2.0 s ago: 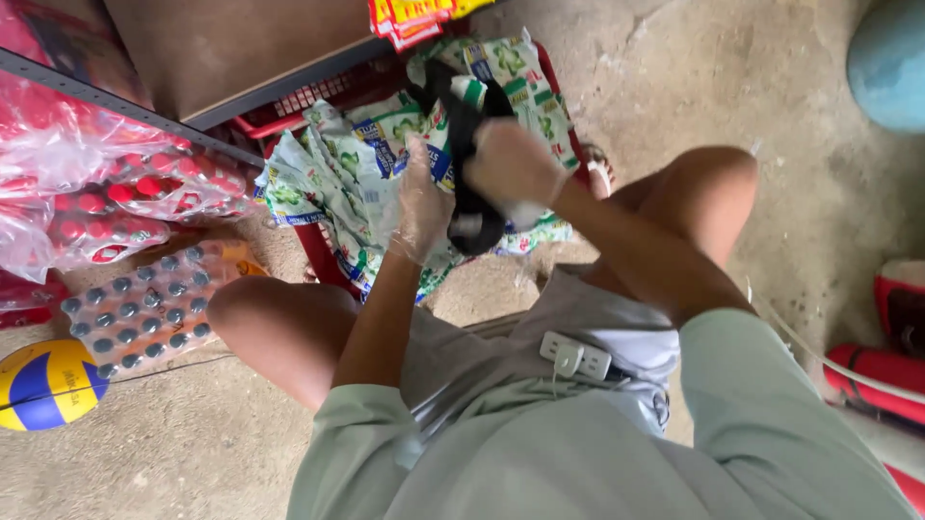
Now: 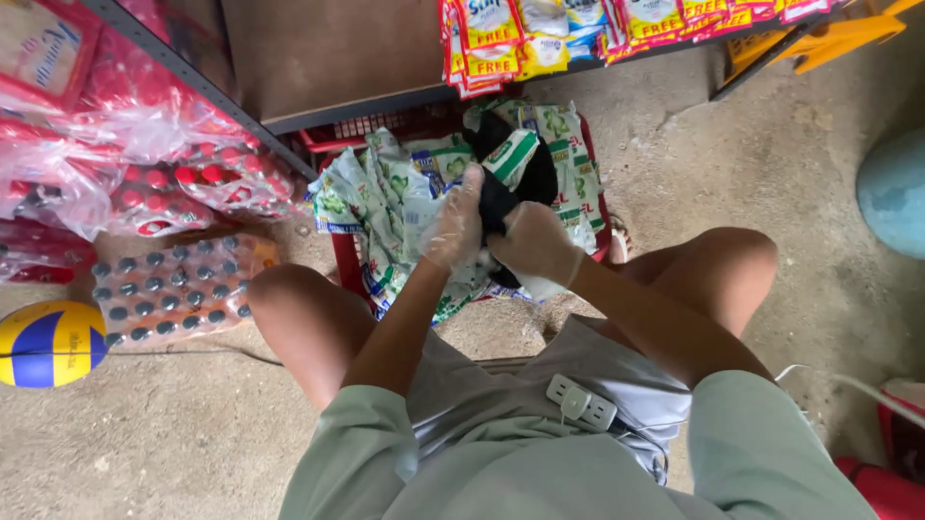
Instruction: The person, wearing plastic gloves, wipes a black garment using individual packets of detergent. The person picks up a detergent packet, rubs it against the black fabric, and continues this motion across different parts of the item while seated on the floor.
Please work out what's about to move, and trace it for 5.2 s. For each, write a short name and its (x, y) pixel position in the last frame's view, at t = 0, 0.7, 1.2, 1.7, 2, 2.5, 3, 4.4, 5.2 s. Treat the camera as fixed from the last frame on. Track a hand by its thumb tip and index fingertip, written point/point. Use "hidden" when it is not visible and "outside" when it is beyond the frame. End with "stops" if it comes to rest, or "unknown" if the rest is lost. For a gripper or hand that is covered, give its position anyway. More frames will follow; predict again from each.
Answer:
black cloth: (509, 188) (527, 200) (543, 199) (509, 194) (511, 186) (497, 194) (497, 206) (501, 191) (504, 201)
strip of Ariel detergent packets: (494, 170) (487, 167) (490, 179) (459, 153) (455, 159) (471, 152) (471, 175) (474, 170) (478, 171)
left hand: (490, 161)/(484, 186) (458, 145)/(483, 155) (415, 142)/(494, 143) (406, 136)/(459, 120) (397, 140)/(461, 118) (403, 135)/(446, 150) (442, 146)/(483, 148) (432, 144)/(475, 148) (434, 144)/(471, 149)
right hand: (542, 186)/(540, 185) (520, 171)/(522, 163) (540, 169)/(544, 157) (505, 202)/(515, 211) (503, 191)/(507, 197) (477, 226)/(493, 229) (512, 204)/(515, 211) (508, 202)/(524, 223) (510, 216)/(520, 222)

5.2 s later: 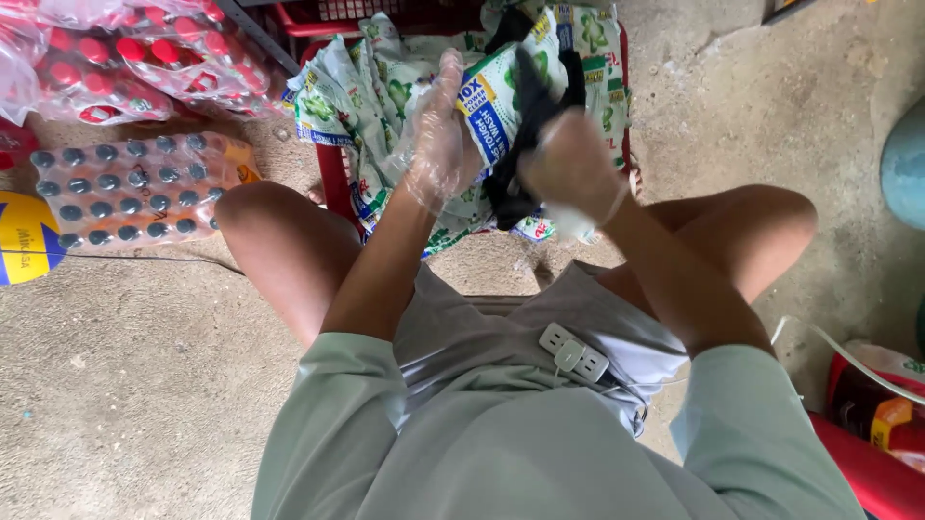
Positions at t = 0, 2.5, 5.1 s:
strip of Ariel detergent packets: (500, 98) (516, 77) (504, 93)
left hand: (451, 57)/(493, 67) (483, 74)/(474, 92) (425, 78)/(494, 66)
right hand: (530, 157)/(541, 166) (519, 164)/(522, 162) (558, 122)/(559, 102)

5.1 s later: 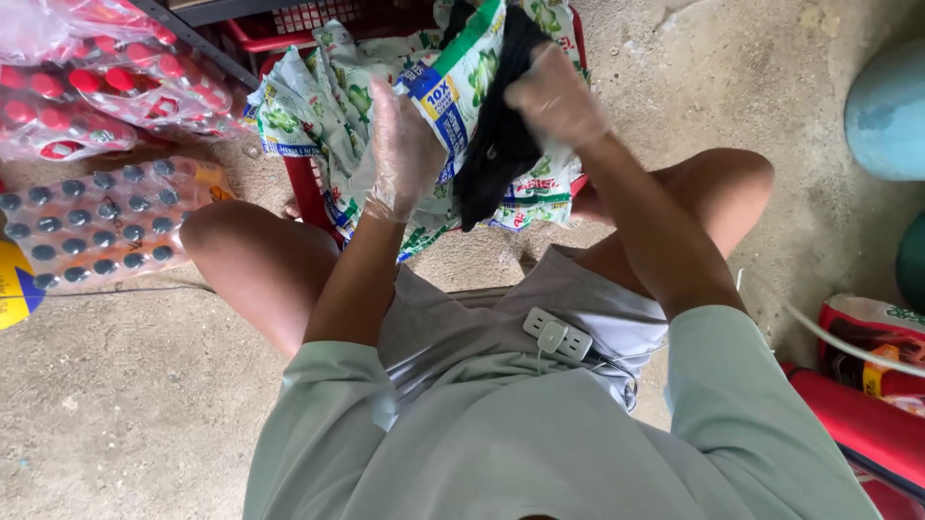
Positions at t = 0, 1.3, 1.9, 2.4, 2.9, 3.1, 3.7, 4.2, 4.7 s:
black cloth: (499, 130) (491, 120) (494, 114) (489, 121) (469, 114) (476, 131) (475, 128) stops
strip of Ariel detergent packets: (460, 87) (439, 93) (440, 106) (434, 99) (446, 75) (435, 81) (413, 81) (416, 100) (415, 104)
left hand: (378, 79)/(447, 62) (418, 184)/(434, 117) (386, 66)/(448, 53) (369, 57)/(446, 47) (389, 58)/(441, 83) (372, 61)/(427, 57) (318, 51)/(369, 29) (335, 54)/(412, 37) (322, 62)/(395, 29)
right hand: (515, 110)/(515, 91) (480, 164)/(494, 163) (501, 144)/(502, 148) (492, 123)/(517, 112) (465, 164)/(470, 162) (469, 183)/(484, 200) (444, 178)/(454, 175) (471, 138)/(476, 151) (463, 139)/(453, 120)

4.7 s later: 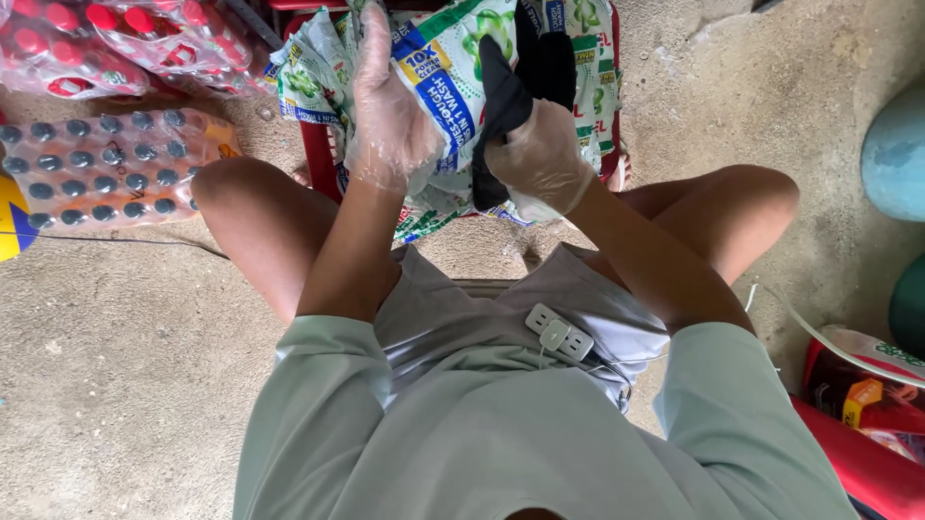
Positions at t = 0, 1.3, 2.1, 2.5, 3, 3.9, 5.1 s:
black cloth: (507, 104) (534, 109) (520, 99) (521, 109) (533, 102) (531, 103) (580, 121)
strip of Ariel detergent packets: (455, 75) (475, 88) (487, 80) (492, 64) (480, 72) (490, 90) (505, 104)
left hand: (366, 17)/outside (379, 44)/(486, 23) (463, 106)/(466, 91) (503, 143)/(486, 116) (526, 156)/(472, 128) (463, 141)/(497, 71) (402, 64)/(511, 54)
right hand: (495, 120)/(489, 98) (539, 133)/(556, 140) (504, 125)/(526, 150) (475, 161)/(508, 173) (526, 115)/(518, 107) (523, 125)/(535, 109) (587, 83)/(586, 65)

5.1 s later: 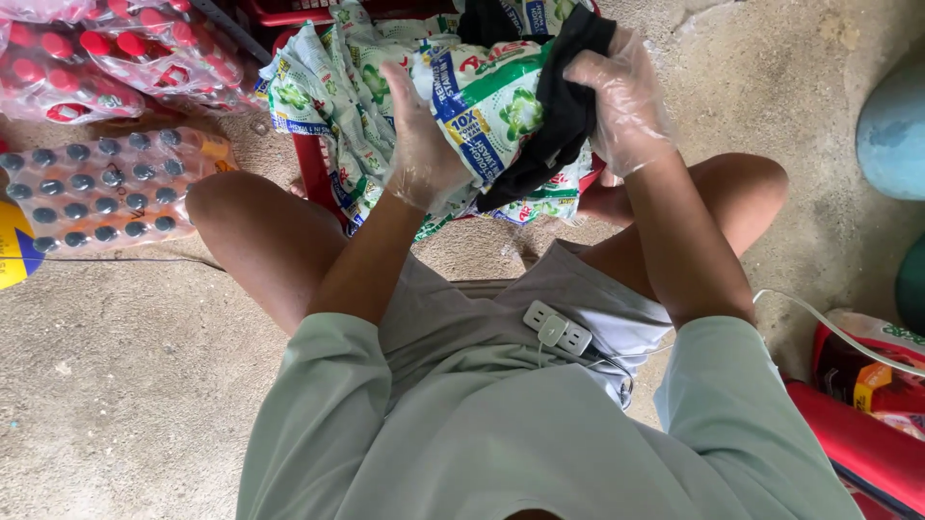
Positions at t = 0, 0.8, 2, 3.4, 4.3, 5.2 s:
black cloth: (556, 116) (522, 124) (494, 127) (492, 126) (483, 170) (418, 169)
strip of Ariel detergent packets: (484, 104) (434, 78) (430, 84) (438, 89) (445, 101) (339, 84)
left hand: (379, 70)/(488, 55) (301, 63)/(289, 35) (340, 84)/(374, 23) (333, 64)/(369, 38) (431, 63)/(447, 48) (267, 86)/(316, 83)
right hand: (561, 78)/(558, 61) (516, 107)/(517, 99) (474, 135)/(497, 153) (472, 143)/(480, 135) (481, 115)/(485, 107) (362, 168)/(389, 142)

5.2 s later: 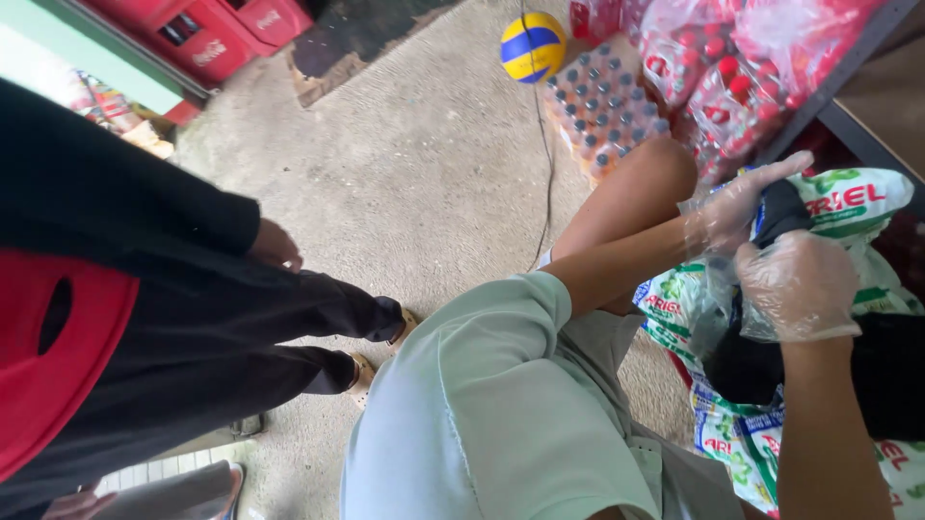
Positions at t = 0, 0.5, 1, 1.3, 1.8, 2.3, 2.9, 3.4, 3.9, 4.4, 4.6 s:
black cloth: (766, 296) (746, 296) (864, 347) (893, 341) (886, 333) (876, 349) (845, 342) (873, 352) (860, 342) (854, 352) (849, 349)
strip of Ariel detergent packets: (838, 207) (773, 192) (886, 277) outside outside outside outside outside outside outside outside
left hand: (811, 156)/(829, 190) (752, 153)/(769, 184) (924, 214)/outside outside outside outside outside outside outside outside outside
right hand: (749, 247)/(783, 265) (724, 234)/(752, 256) (884, 329)/(892, 373) (887, 331)/(875, 363) (824, 322)/(838, 332) (911, 353)/(911, 351) (819, 331)/(828, 355) (878, 339)/(876, 357) (830, 332)/(845, 341) (849, 343)/(863, 356) (838, 340)/(850, 339)

